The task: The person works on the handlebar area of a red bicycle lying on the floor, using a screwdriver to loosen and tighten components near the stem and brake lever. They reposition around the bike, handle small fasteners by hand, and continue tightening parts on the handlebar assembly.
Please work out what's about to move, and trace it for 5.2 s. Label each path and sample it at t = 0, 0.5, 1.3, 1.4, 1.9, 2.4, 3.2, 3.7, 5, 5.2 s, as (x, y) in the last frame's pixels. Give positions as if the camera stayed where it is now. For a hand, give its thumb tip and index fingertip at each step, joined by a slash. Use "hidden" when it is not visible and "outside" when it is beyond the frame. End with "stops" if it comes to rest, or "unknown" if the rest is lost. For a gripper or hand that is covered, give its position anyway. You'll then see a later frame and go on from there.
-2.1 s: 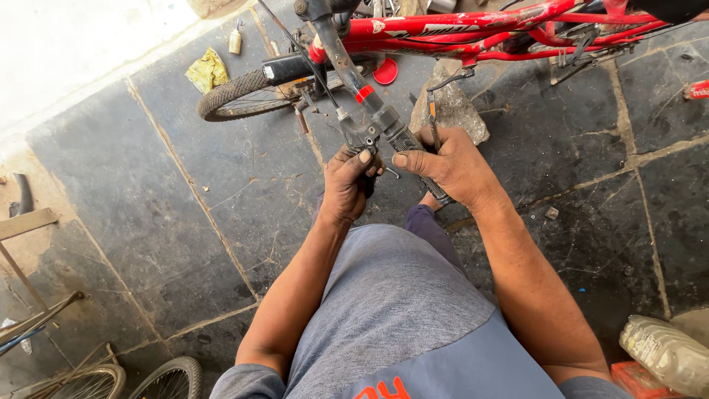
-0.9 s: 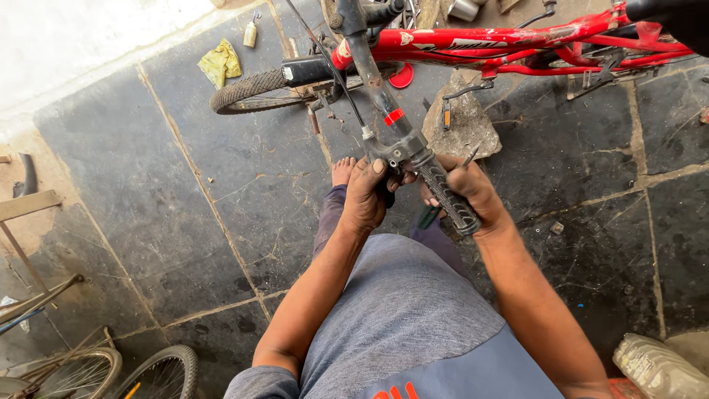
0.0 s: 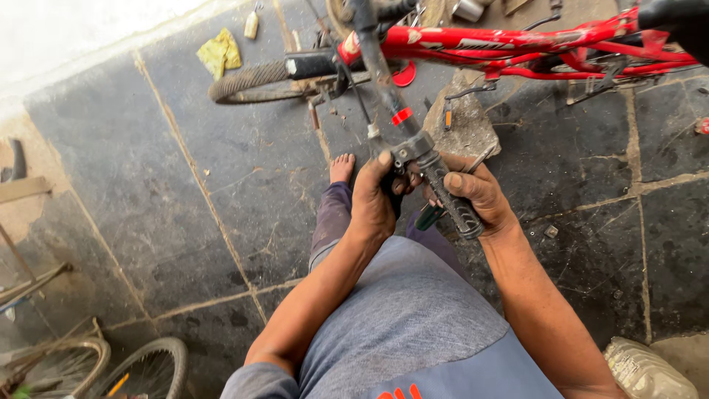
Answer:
red bicycle: (441, 43) (439, 42) (443, 45) (444, 46) (447, 45) (445, 42) (449, 43) (452, 42) (460, 42) (464, 40)
green-handled screwdriver: (435, 211) (435, 206) (413, 205) (408, 206) (408, 207) (416, 189) (430, 162) hidden (431, 181) (429, 183)
left hand: (382, 154)/(406, 161) (382, 147)/(407, 160) (376, 145)/(392, 163) (373, 143)/(391, 161) (369, 139)/(399, 156) (372, 135)/(390, 147) (376, 124)/(399, 147) (385, 113)/(412, 128) (402, 132)/(422, 138) (399, 135)/(421, 143)
right hand: (453, 180)/(418, 166) (451, 179)/(417, 164) (408, 179)/(405, 169) (406, 180)/(403, 168) (406, 182)/(399, 170) (403, 158)/(407, 133) (405, 157)/(422, 120) (416, 151)/(431, 118) (428, 154)/(424, 151) (429, 153)/(421, 151)

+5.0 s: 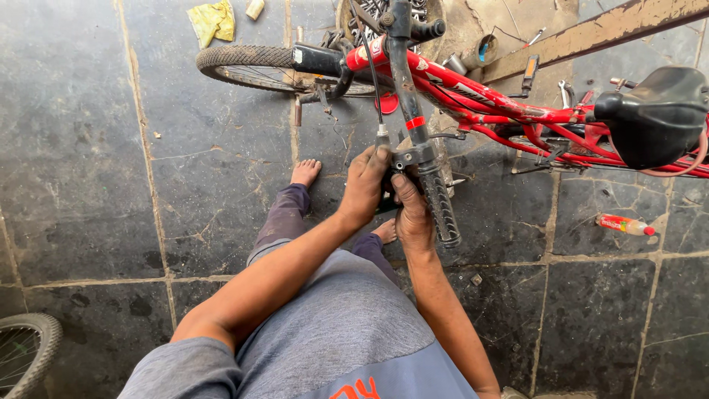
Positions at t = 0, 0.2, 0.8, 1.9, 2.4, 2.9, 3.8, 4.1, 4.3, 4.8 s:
red bicycle: (452, 89) (456, 88) (459, 92) (452, 95) (441, 92) (439, 90) (439, 89) (440, 87) (437, 86) (435, 84)
green-handled screwdriver: (395, 203) (394, 203) (384, 212) (429, 193) (444, 194) (438, 164) (437, 158) stops
left hand: (382, 150)/(397, 162) (379, 152)/(395, 166) (362, 155)/(378, 179) (357, 121)/(368, 144) (367, 115)/(380, 140) (368, 117)/(397, 133) (364, 113)/(388, 124) (365, 114)/(388, 132) (363, 115)/(380, 143) (362, 137)/(386, 146)
right hand: (400, 177)/(396, 174) (402, 176)/(394, 172) (392, 184)/(389, 177) (394, 200)/(392, 190) (421, 171)/(416, 162) (381, 169)/(395, 129) (373, 163)/(395, 124) (381, 169)/(396, 130) stops

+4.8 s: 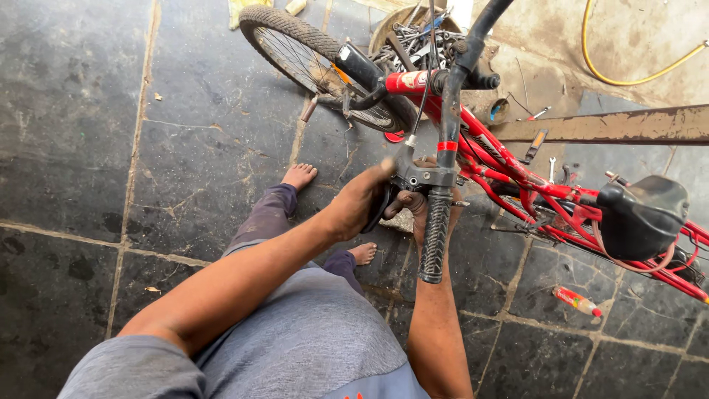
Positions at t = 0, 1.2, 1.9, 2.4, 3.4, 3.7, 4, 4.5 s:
green-handled screwdriver: (460, 203) (465, 222) (468, 227) (469, 233) (460, 202) (457, 197) (449, 234) (422, 259)
left hand: (393, 162)/(411, 176) (403, 192)/(410, 195) (408, 190)/(412, 190) (409, 194)/(416, 194) (398, 156)/(415, 181) (398, 147)/(415, 166) (397, 145)/(413, 153) (401, 149)/(420, 162)
right hand: (401, 194)/(425, 164) (430, 213)/(431, 194) (431, 217)/(430, 195) (436, 226)/(434, 204) (413, 195)/(420, 166) (410, 196)/(419, 165) (433, 212)/(438, 203) (445, 222)/(439, 216)

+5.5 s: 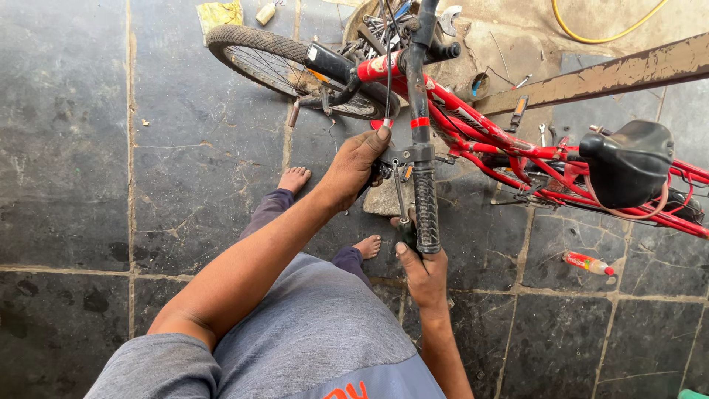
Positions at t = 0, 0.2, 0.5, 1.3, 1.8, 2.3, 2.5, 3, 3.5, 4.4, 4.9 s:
green-handled screwdriver: (404, 219) (405, 226) (409, 225) (424, 253) (433, 244) (430, 237) (432, 217) (436, 207) (441, 213) (453, 200) (453, 152)
left hand: (382, 128)/(391, 150) (382, 128)/(391, 150) (380, 129)/(389, 150) (380, 126)/(390, 147) (380, 149)/(389, 132) (381, 161)/(382, 133) (382, 162)/(383, 135) (385, 161)/(387, 135) (388, 159)/(387, 133) (391, 167)/(388, 141) (380, 117)/(389, 151)
right hand: (400, 244)/(409, 213) (401, 247)/(407, 222) (410, 243)/(413, 224) (430, 226)/(412, 206) (431, 220)/(422, 200) (426, 221)/(421, 198) (422, 220)/(423, 195) (435, 216)/(433, 184) (432, 213)/(428, 188) (434, 200)/(446, 181) (410, 166)/(429, 143)

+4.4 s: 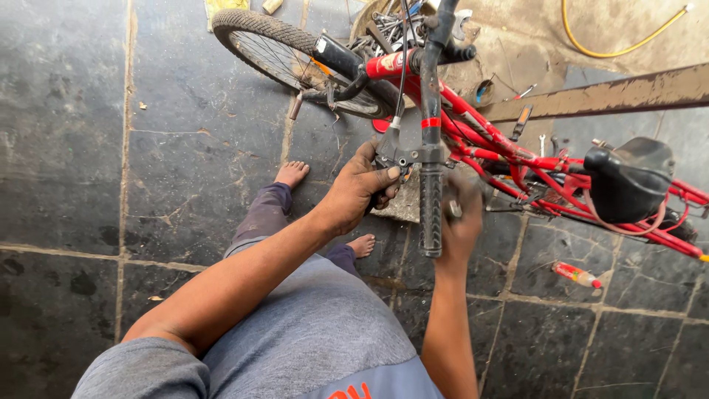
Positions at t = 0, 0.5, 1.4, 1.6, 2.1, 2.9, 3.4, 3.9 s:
red bicycle: (461, 113) (462, 115) (463, 113) (463, 113) (463, 113) (465, 160) (453, 177) (445, 180)
green-handled screwdriver: (454, 205) (460, 159) (483, 204) (346, 203) (362, 231) (397, 297) (406, 295) (394, 275)
left hand: (396, 170)/(394, 143) (389, 118)/(396, 153) (360, 126)/(376, 148) (354, 173)/(362, 188) (399, 177)/(395, 174) (441, 198)/(428, 177) (437, 185)/(422, 164) (436, 167)/(421, 144)
right hand: (436, 204)/(449, 186) (417, 170)/(437, 148) (456, 208)/(473, 185) (349, 246)/(363, 206) (335, 263)/(345, 238) (392, 296)/(410, 291) (402, 283)/(419, 278) (387, 263)/(399, 265)

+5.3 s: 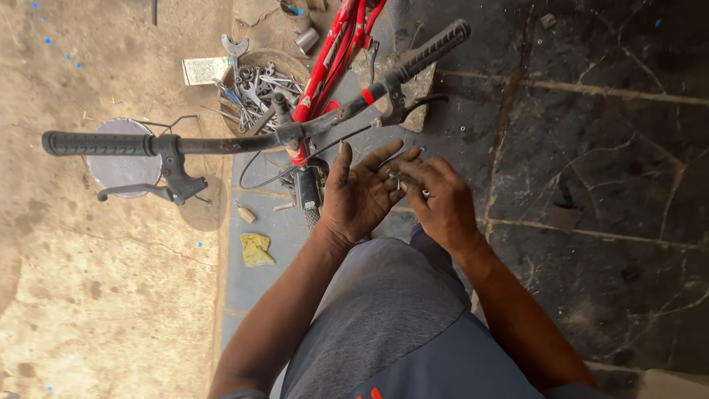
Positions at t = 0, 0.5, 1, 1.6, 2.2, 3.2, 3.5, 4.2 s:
green-handled screwdriver: (424, 192) (454, 105) (439, 97) (439, 92) (435, 96) (449, 95) (446, 126) (413, 170)
small metal bolt: (393, 176) (422, 102) (415, 96) (417, 91) (415, 90) (418, 93) (411, 115) (393, 167)
left hand: (341, 141)/(401, 143) (371, 177)/(376, 160) (360, 199)/(366, 191) (367, 189)/(374, 192) (372, 184)/(378, 190) (372, 186)/(379, 191) (364, 174)/(373, 174) (374, 151)/(391, 151)
right hand: (409, 183)/(401, 164) (427, 111)/(432, 112) (419, 100)/(426, 103) (422, 97)/(427, 94) (419, 95)/(426, 93) (426, 97)/(427, 94) (422, 124)/(422, 120) (394, 168)/(403, 170)

